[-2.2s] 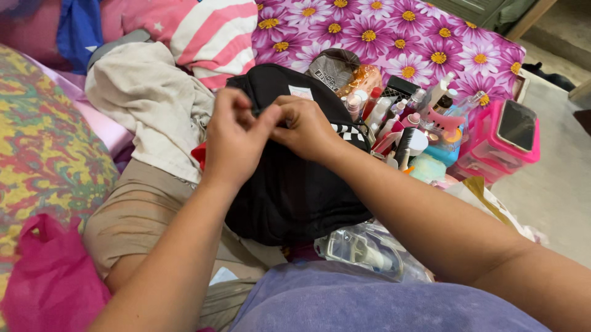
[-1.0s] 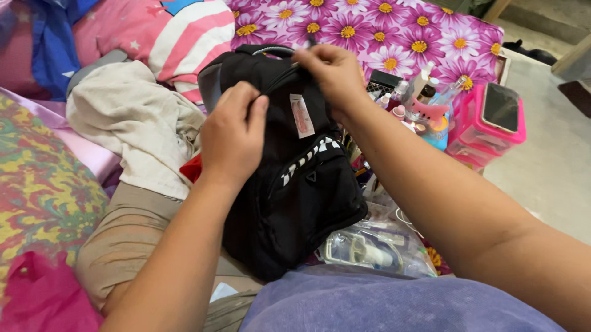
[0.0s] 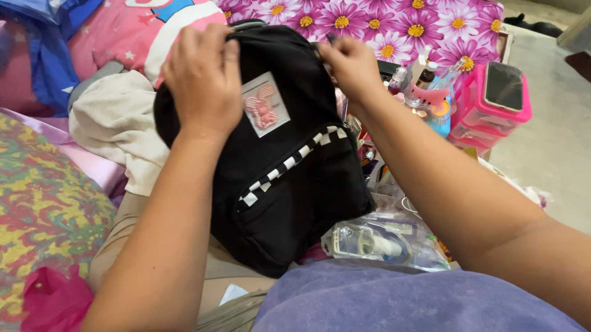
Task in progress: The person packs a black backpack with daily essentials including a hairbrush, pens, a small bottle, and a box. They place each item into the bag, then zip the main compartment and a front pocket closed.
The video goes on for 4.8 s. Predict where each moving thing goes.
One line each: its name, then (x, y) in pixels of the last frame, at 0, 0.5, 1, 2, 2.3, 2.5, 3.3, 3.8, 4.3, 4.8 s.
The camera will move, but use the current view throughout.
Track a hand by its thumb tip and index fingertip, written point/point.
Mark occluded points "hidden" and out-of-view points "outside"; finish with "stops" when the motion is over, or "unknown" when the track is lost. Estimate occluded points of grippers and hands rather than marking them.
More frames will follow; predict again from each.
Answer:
black backpack with checkered trim: (272, 152) (268, 130) (269, 141) (270, 158) (277, 158) (277, 158) (260, 127) (195, 128) (220, 138) (238, 154)
pale pink spray bottle: hidden hidden hidden hidden hidden hidden (317, 90) (317, 90) (317, 90) (291, 74)
left hand: (237, 42)/(232, 32) (205, 0)/(201, 15) unknown
right hand: (319, 46)/(326, 59) (345, 99)/(345, 105) (355, 138)/(354, 143) (342, 200)/(344, 153) (393, 186)/(403, 131) (414, 188)/(445, 111) (305, 220)/(308, 181) (256, 169)/(263, 129) (273, 170)/(286, 134) (289, 105)/(285, 86)

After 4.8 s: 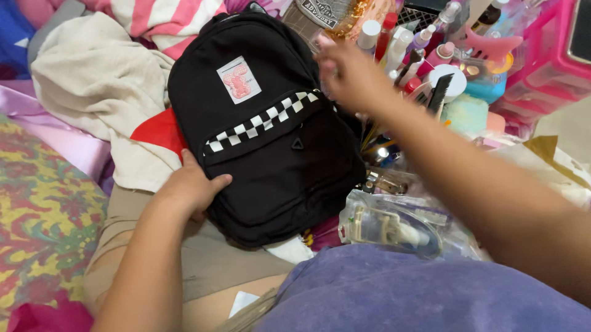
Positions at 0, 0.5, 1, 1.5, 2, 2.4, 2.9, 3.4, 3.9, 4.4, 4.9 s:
black backpack with checkered trim: (266, 131) (274, 119) (274, 119) (274, 119) (274, 119) (268, 130) (269, 130) (259, 129) (258, 130) (266, 125) (310, 102)
pale pink spray bottle: (326, 43) (350, 59) (369, 71) (371, 67) (361, 71) stops
small amber spray bottle: hidden hidden (340, 71) (359, 60) (347, 71) stops
left hand: (226, 176)/(178, 147) (311, 48)/(315, 35) (316, 68)/(317, 61) (361, 57)/(360, 49) (260, 78)/(240, 49) (235, 123)/(206, 104) (223, 129)/(207, 133) (206, 121)/(176, 121) (198, 132)/(162, 137) (198, 98)/(187, 116) (243, 74)/(196, 42)
right hand: (326, 80)/(323, 58) (335, 47)/(331, 40) (379, 59)/(372, 39) (385, 56)/(377, 38) (326, 129)/(314, 105) (336, 171)/(309, 131) (353, 156)/(335, 127) (360, 167)/(341, 141) (356, 166)/(342, 139) (358, 168)/(341, 138) (374, 157)/(363, 119)

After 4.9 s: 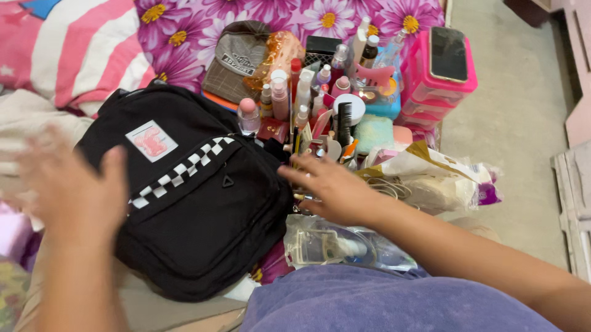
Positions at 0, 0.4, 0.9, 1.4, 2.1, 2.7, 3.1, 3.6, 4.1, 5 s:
black backpack with checkered trim: (185, 186) (185, 186) (185, 186) (185, 186) (199, 186) (202, 170) (208, 185) stops
left hand: (120, 152)/(42, 126) (251, 149)/(208, 109) (266, 150)/(229, 120) (156, 132)/(242, 113) (119, 148)/(78, 152) (110, 118)/(110, 107) (170, 153)/(137, 126) (282, 232)/(286, 208) (263, 181)/(223, 134) (168, 166)/(233, 132)
right hand: (303, 208)/(281, 170) (336, 188)/(340, 126) (346, 180)/(354, 119) (448, 96)/(358, 117) (427, 110)/(352, 127) (426, 105)/(349, 123) (420, 103)/(342, 122) (421, 104)/(345, 120) (346, 186)/(357, 123) (419, 113)/(351, 124)

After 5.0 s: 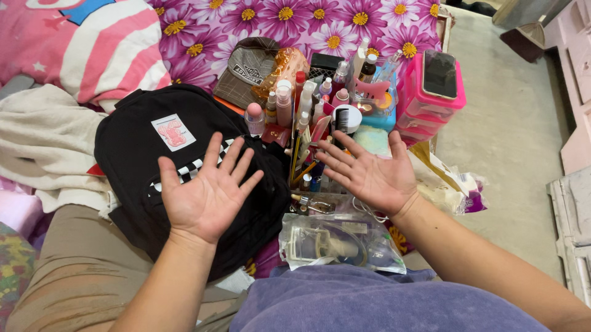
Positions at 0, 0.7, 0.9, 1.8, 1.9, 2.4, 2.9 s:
left hand: (156, 154)/(222, 130) (246, 144)/(225, 102) (259, 155)/(223, 111) unknown
right hand: (395, 123)/(332, 130) (335, 164)/(329, 133) (320, 190)/(326, 136) (315, 197)/(323, 142) (316, 198)/(324, 142) (321, 204)/(323, 149) (374, 237)/(350, 220)

